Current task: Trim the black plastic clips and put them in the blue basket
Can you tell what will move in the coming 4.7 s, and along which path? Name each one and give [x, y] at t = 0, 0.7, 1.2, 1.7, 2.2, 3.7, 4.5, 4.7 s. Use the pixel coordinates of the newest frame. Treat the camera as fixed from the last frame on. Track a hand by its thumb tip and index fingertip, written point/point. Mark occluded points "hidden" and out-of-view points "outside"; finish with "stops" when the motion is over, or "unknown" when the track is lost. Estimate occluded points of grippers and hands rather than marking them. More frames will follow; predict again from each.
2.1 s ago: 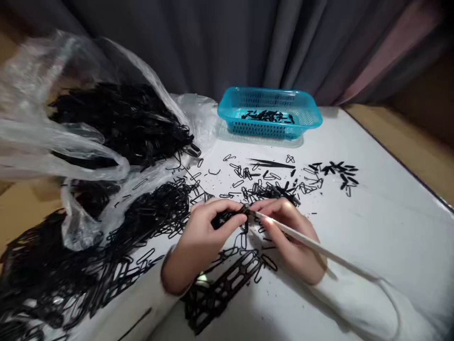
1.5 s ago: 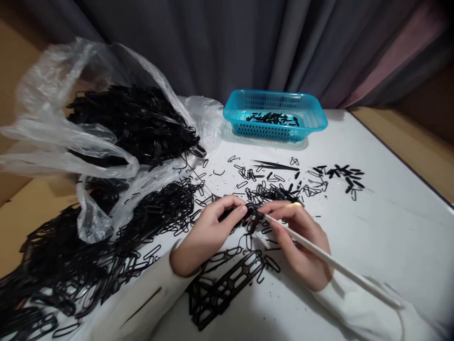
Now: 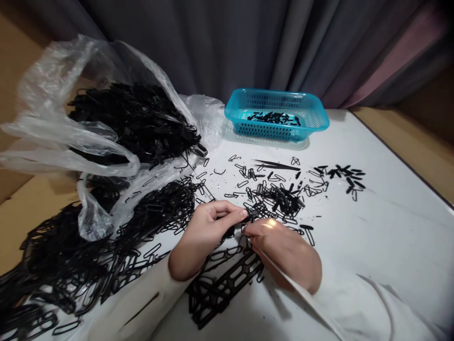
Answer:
white-handled craft knife: [302, 293] [312, 281] [318, 288] [291, 278] [286, 289] [311, 234] [309, 240] [315, 239]
left hand: [249, 213]/[248, 221] [248, 227]/[252, 221] [249, 213]/[244, 207] [255, 223]/[255, 219] [259, 225]/[261, 225] [247, 207]/[240, 200] [254, 217]/[245, 206] [252, 209]/[250, 204]
right hand: [256, 248]/[248, 253] [270, 230]/[259, 235] [276, 231]/[264, 233] [260, 225]/[261, 229] [259, 229]/[259, 232] [259, 208]/[258, 209] [259, 210]/[257, 210] [265, 208]/[260, 207]

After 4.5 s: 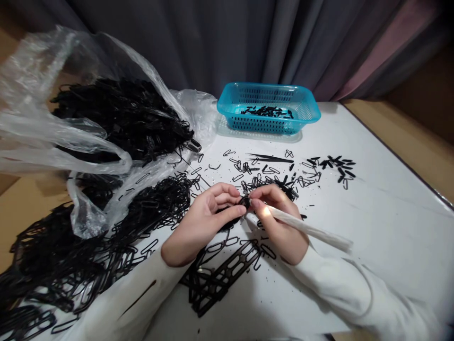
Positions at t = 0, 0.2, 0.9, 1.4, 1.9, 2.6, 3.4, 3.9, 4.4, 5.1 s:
white-handled craft knife: [301, 225] [306, 224] [281, 256] [271, 211] [275, 234] [280, 221] [292, 211] [296, 219] [297, 238] [304, 231]
left hand: [248, 207]/[239, 197] [247, 199]/[244, 196] [244, 201]/[238, 199] [234, 192]/[227, 186] [226, 188]/[222, 183] [233, 190]/[229, 187] [234, 197]/[232, 187] [238, 200]/[233, 188] [238, 203]/[231, 194] [239, 202]/[230, 192]
right hand: [254, 201]/[252, 200] [259, 198]/[254, 198] [245, 216]/[248, 218] [270, 187]/[268, 188] [232, 215]/[232, 210] [237, 210]/[236, 215] [249, 198]/[242, 201] [248, 202]/[243, 202] [250, 208]/[246, 213] [253, 207]/[249, 208]

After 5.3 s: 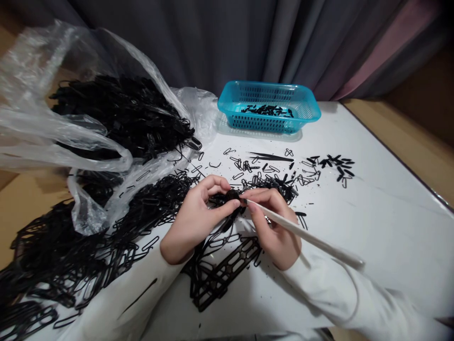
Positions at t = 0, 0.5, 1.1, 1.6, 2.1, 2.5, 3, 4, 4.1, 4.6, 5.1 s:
white-handled craft knife: [304, 233] [299, 216] [306, 225] [292, 211] [293, 199] [299, 203] [291, 215] [307, 213] [308, 213] [308, 219] [310, 217]
left hand: [240, 201]/[230, 191] [246, 210]/[235, 201] [240, 200]/[231, 197] [234, 190]/[227, 190] [231, 189]/[227, 199] [241, 197]/[239, 201] [226, 180]/[224, 186] [244, 204]/[236, 198] [245, 203]/[235, 199] [245, 206]/[239, 200] [248, 207]/[247, 201]
right hand: [252, 205]/[248, 206] [253, 199]/[250, 199] [252, 203]/[249, 203] [246, 203]/[244, 208] [254, 191]/[251, 198] [256, 192]/[251, 195] [242, 212]/[237, 216] [256, 198]/[250, 199] [256, 196]/[251, 199] [255, 200]/[251, 201] [257, 197]/[252, 196]

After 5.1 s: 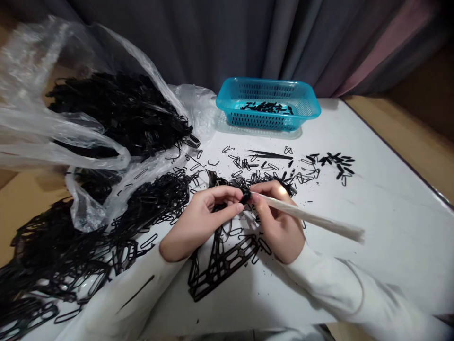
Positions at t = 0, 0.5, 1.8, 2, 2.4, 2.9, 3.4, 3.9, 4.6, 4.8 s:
white-handled craft knife: [306, 215] [310, 210] [291, 203] [282, 176] [281, 175] [274, 223] [261, 247] [260, 230] [270, 206] [271, 203]
left hand: [245, 205]/[244, 199] [243, 205]/[241, 201] [235, 185]/[234, 194] [235, 186]/[238, 190] [239, 191]/[238, 185] [245, 197]/[241, 207] [238, 192]/[235, 190] [238, 191]/[236, 192] [227, 183]/[225, 182] [229, 184]/[224, 182]
right hand: [254, 195]/[250, 194] [258, 195]/[250, 193] [260, 193]/[263, 197] [276, 181]/[269, 177] [273, 186]/[271, 179] [250, 204]/[246, 207] [250, 205]/[248, 214] [260, 194]/[256, 200] [275, 182]/[274, 184] [277, 180]/[277, 182]

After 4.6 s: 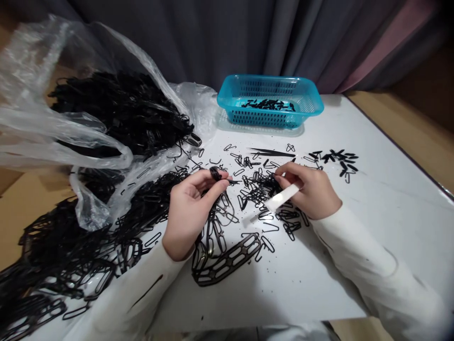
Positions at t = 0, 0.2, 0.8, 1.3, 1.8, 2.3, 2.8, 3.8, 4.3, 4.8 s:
white-handled craft knife: [273, 204] [274, 201] [281, 237] [291, 245] [273, 240] [285, 179] [307, 188] [303, 217] stops
left hand: [230, 181]/[228, 180] [232, 182]/[227, 180] [235, 185]/[230, 180] [237, 188]/[229, 175] [246, 195]/[238, 183] [226, 179]/[236, 178] [245, 194]/[241, 185] [245, 194]/[237, 186] [243, 193]/[231, 188] [244, 197]/[232, 190]
right hand: [278, 180]/[277, 182] [280, 178]/[280, 180] [270, 212]/[253, 206] [267, 206]/[253, 208] [253, 204]/[254, 200] [280, 174]/[275, 170] [264, 184]/[262, 191] [257, 200]/[250, 196] [259, 201]/[251, 193] [257, 202]/[247, 193]

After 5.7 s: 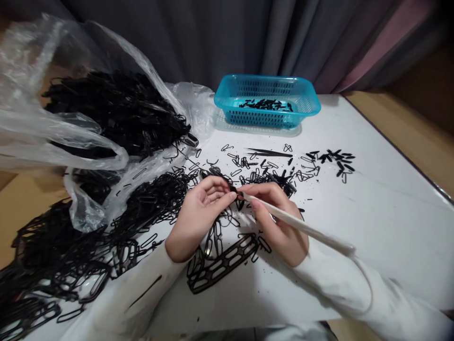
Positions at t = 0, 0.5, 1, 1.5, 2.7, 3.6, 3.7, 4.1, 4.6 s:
white-handled craft knife: [298, 224] [298, 227] [299, 226] [294, 239] [298, 228] [301, 237] [300, 237] [290, 265] [294, 289]
left hand: [239, 193]/[229, 189] [240, 196]/[230, 190] [239, 196]/[229, 191] [239, 200]/[229, 194] [235, 188]/[233, 194] stops
right hand: [253, 202]/[244, 194] [251, 205]/[245, 194] [251, 204]/[245, 194] [250, 204]/[242, 199] [253, 203]/[243, 196] [251, 211]/[243, 203] [249, 210]/[240, 202] [247, 215]/[233, 209] [243, 224]/[231, 226]

